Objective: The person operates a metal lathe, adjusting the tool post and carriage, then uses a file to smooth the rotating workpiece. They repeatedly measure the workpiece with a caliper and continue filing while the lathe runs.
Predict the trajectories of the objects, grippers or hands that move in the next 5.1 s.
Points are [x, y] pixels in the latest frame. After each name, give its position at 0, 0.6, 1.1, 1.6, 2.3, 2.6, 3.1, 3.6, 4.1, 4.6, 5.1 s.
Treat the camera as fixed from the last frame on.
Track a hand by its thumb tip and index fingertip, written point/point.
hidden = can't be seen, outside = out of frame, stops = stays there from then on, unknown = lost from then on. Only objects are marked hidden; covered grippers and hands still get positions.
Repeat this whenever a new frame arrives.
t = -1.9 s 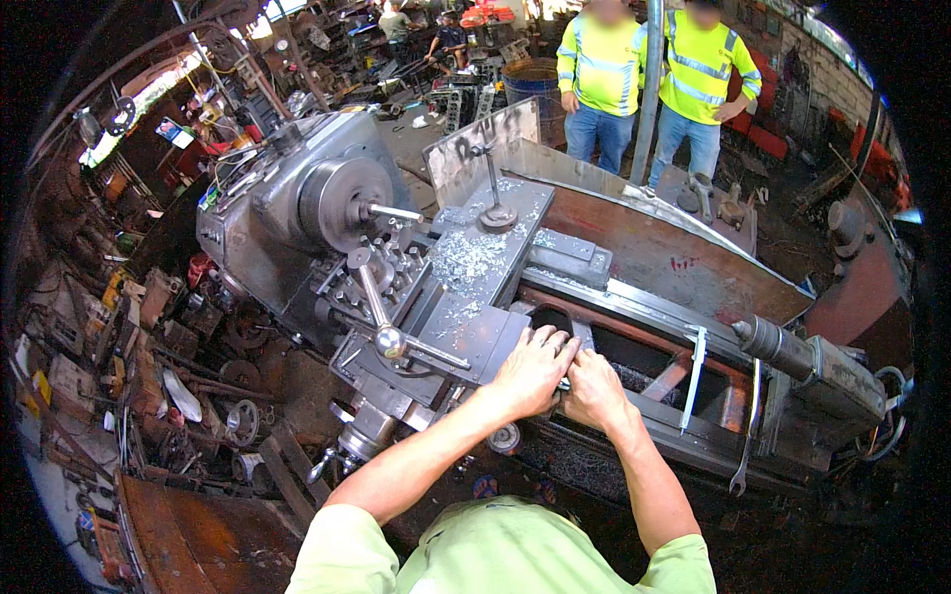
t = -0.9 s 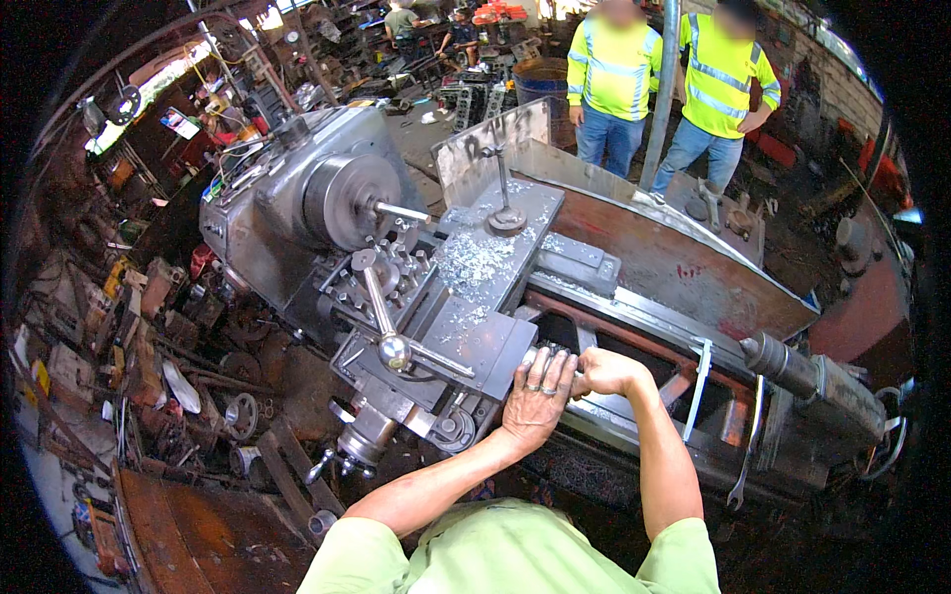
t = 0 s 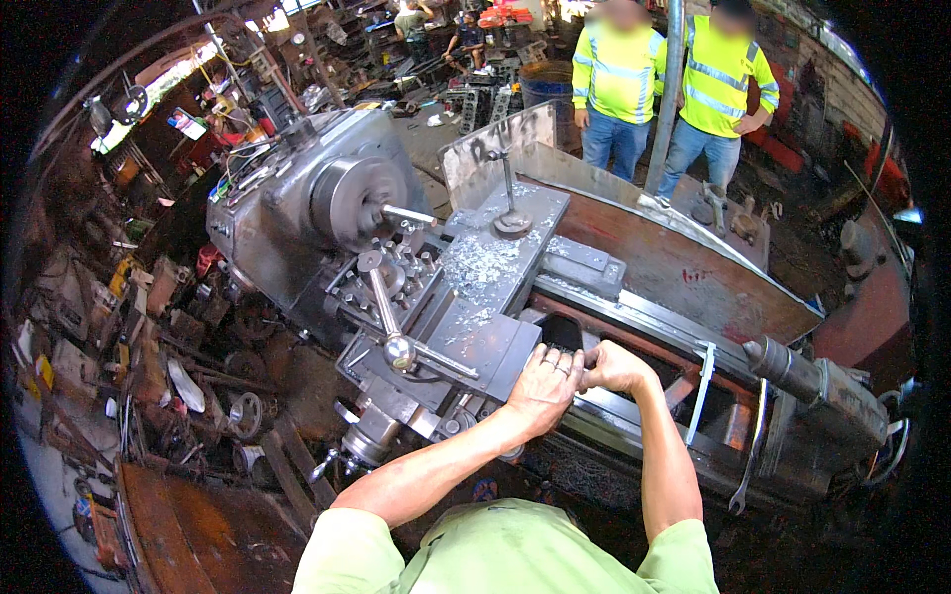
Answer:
compound slide crank handle: [582, 371] [575, 398] [572, 397] hidden hidden hidden [574, 407] [570, 397] [572, 390] [576, 381] [582, 377]
left hand: [563, 386]/[577, 350] [553, 402]/[570, 365] [555, 405]/[575, 366] [559, 404]/[569, 354] [561, 392]/[573, 360] [566, 385]/[575, 350] [562, 384]/[575, 348] [550, 396]/[565, 367] [551, 393]/[575, 352] [558, 402]/[567, 359] [565, 384]/[574, 348]
right hand: [576, 387]/[579, 380] [572, 402]/[578, 376] [569, 393]/[578, 378] [563, 387]/[576, 385] [568, 376]/[566, 378] [571, 373]/[565, 378] [573, 416]/[581, 376] [570, 403]/[574, 373] [571, 400]/[578, 385] [573, 390]/[579, 386] [569, 387]/[577, 394]

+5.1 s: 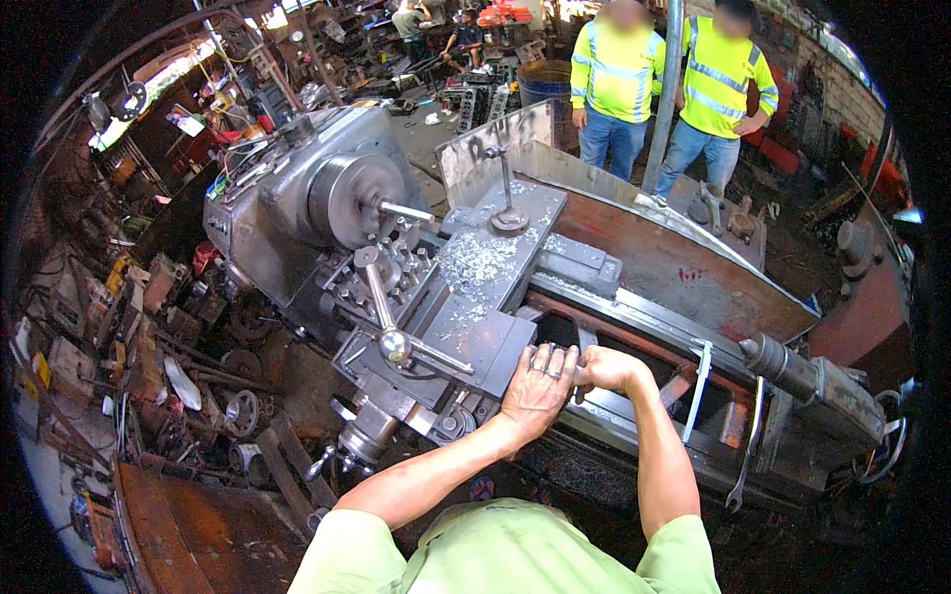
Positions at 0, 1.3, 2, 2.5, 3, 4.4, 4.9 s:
compound slide crank handle: [578, 374] [568, 393] hidden hidden hidden [568, 390] [571, 386]
left hand: [561, 381]/[570, 345] [548, 402]/[562, 367] [555, 408]/[566, 358] [550, 403]/[562, 365] [558, 386]/[569, 350] [546, 391]/[566, 359] [553, 399]/[565, 356]
right hand: [565, 384]/[573, 391] [565, 391]/[572, 372] [561, 384]/[569, 378] [565, 375]/[565, 373] [565, 370]/[561, 379] [570, 404]/[570, 372] [570, 396]/[570, 377]

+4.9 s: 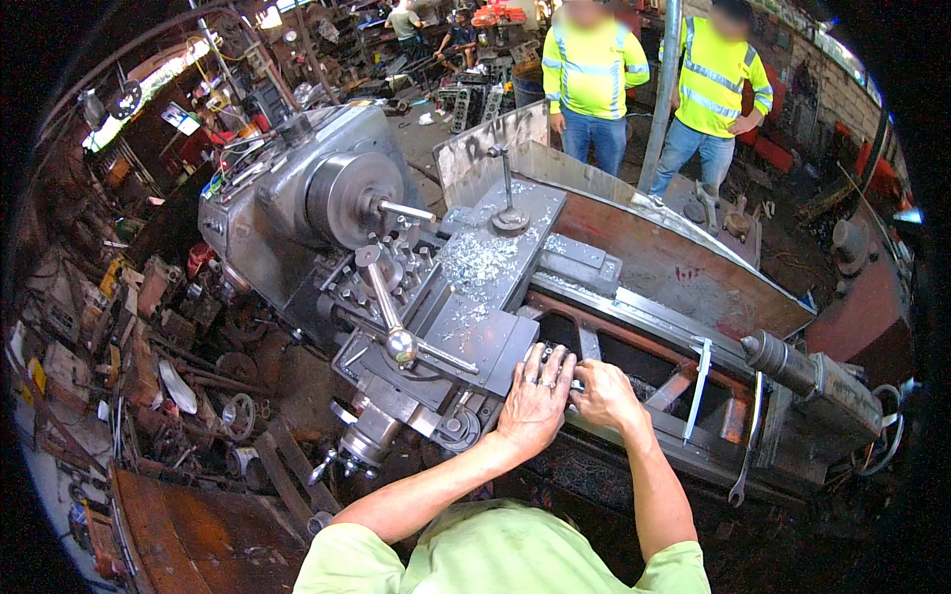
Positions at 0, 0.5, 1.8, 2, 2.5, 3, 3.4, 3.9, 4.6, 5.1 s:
chrome cross-slide ball crank: [345, 460] [345, 460] [345, 460] [345, 460] [345, 460] [345, 460] [345, 460] [345, 460] [363, 465] [358, 464]
left hand: [557, 398]/[569, 355] [559, 398]/[568, 359] [557, 387]/[574, 347] [553, 392]/[572, 349] [553, 399]/[564, 366] [551, 402]/[559, 377] [558, 382]/[578, 363] [395, 455]/[388, 432] [391, 496]/[391, 491] [370, 483]/[380, 485]
right hand: [574, 395]/[573, 376] [574, 385]/[582, 380] [573, 375]/[575, 385] [572, 371]/[573, 381] [573, 368]/[575, 379] [574, 368]/[569, 382] [568, 375]/[563, 391] [602, 374]/[594, 387] [609, 446]/[610, 444] [566, 472]/[592, 467]

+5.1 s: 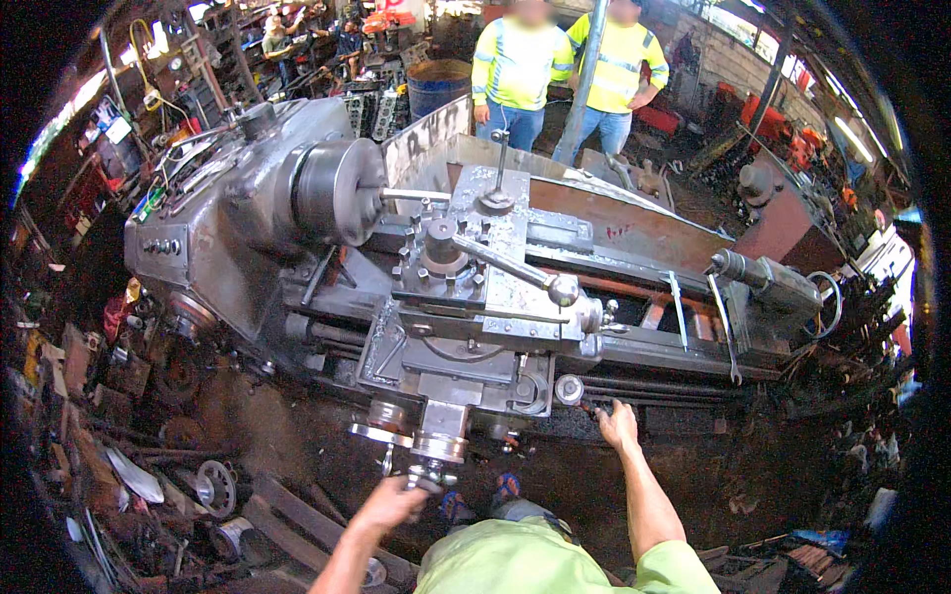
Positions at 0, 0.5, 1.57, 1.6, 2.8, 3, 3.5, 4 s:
short metal cylinder part: hidden hidden hidden hidden [447, 440] [534, 458] [614, 358] [590, 252]
left hand: [437, 494]/[445, 492] [431, 482]/[428, 476] [191, 220]/[186, 213] [188, 206]/[182, 199] [420, 432]/[420, 416] [533, 459]/[534, 443] [378, 255]/[367, 244] [390, 245]/[391, 238]
right hand: [599, 410]/[615, 400] [583, 412]/[596, 412] [546, 509]/[559, 518] [541, 514]/[554, 523] [548, 474]/[557, 449] [552, 479]/[557, 450] [625, 380]/[623, 363] [595, 267]/[583, 248]

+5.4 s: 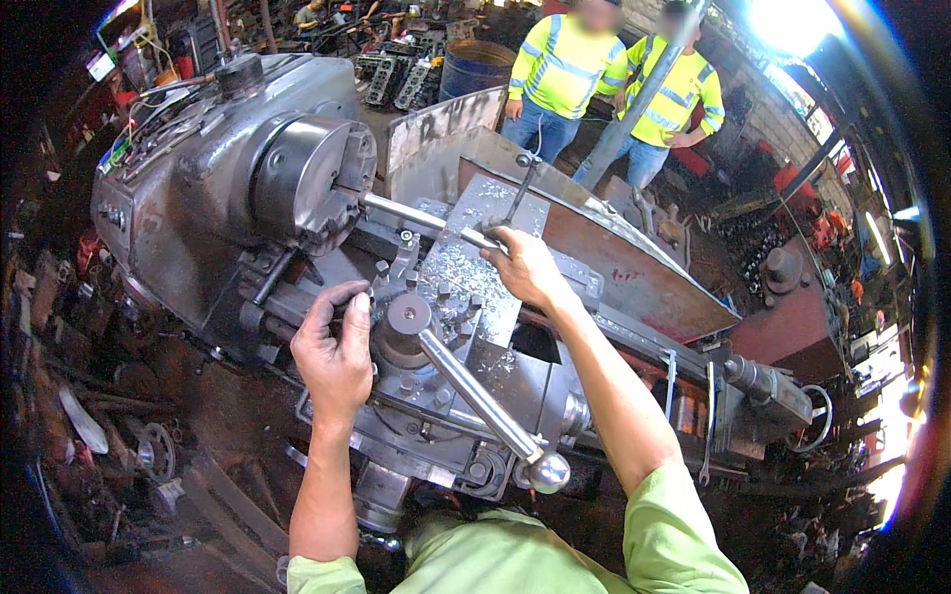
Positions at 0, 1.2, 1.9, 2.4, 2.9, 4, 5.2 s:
short metal cylinder part: [484, 241] [466, 237] [458, 232] [465, 240] [450, 234] [474, 237] [474, 237]
left hand: [359, 299]/[361, 290] [362, 305]/[361, 295] [374, 315]/[368, 301] [354, 320]/[360, 306] [354, 320]/[358, 312] [362, 304]/[367, 290] [445, 182]/[453, 169]
right hand: [483, 252]/[488, 236] [461, 248]/[467, 230] [452, 244]/[456, 228] [465, 264]/[474, 229] [447, 250]/[460, 235] [524, 292]/[553, 243] [496, 412]/[524, 412]

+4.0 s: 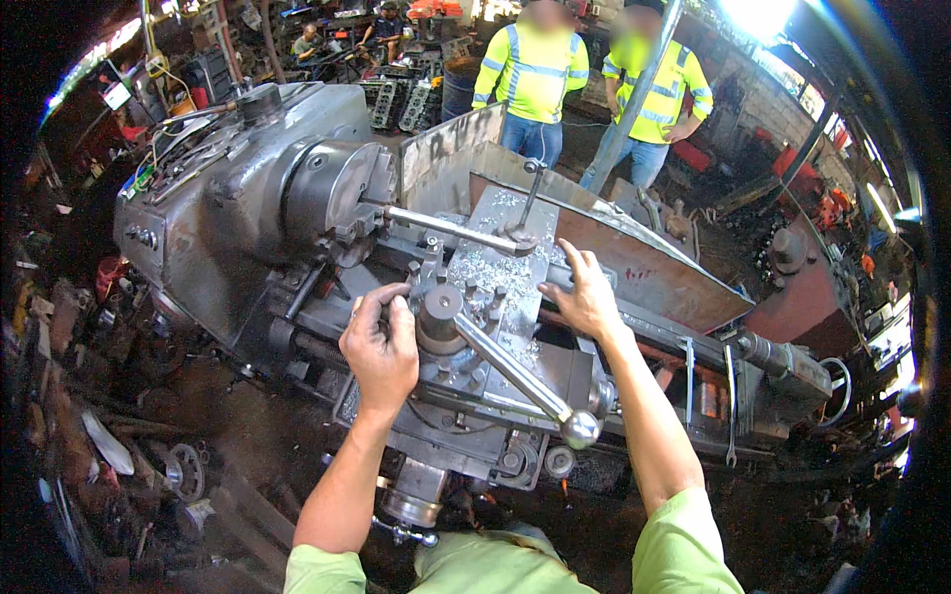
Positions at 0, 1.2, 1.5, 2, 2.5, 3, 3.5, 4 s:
short metal cylinder part: [492, 241] [492, 241] [494, 241] [497, 243] [500, 244] [598, 184] [473, 195] [392, 139]
left hand: [397, 301]/[400, 289] [462, 192]/[467, 180] [511, 267]/[509, 251] [510, 251]/[514, 248] [494, 270]/[485, 261] [591, 214]/[591, 203] [470, 230]/[462, 206] [395, 158]/[405, 134]
right hand: [542, 289]/[564, 241] [526, 389]/[552, 386] [531, 399]/[556, 392] [533, 395]/[561, 386] [534, 393]/[552, 396] [542, 397]/[562, 384] [543, 390]/[567, 383] [559, 394]/[579, 374]

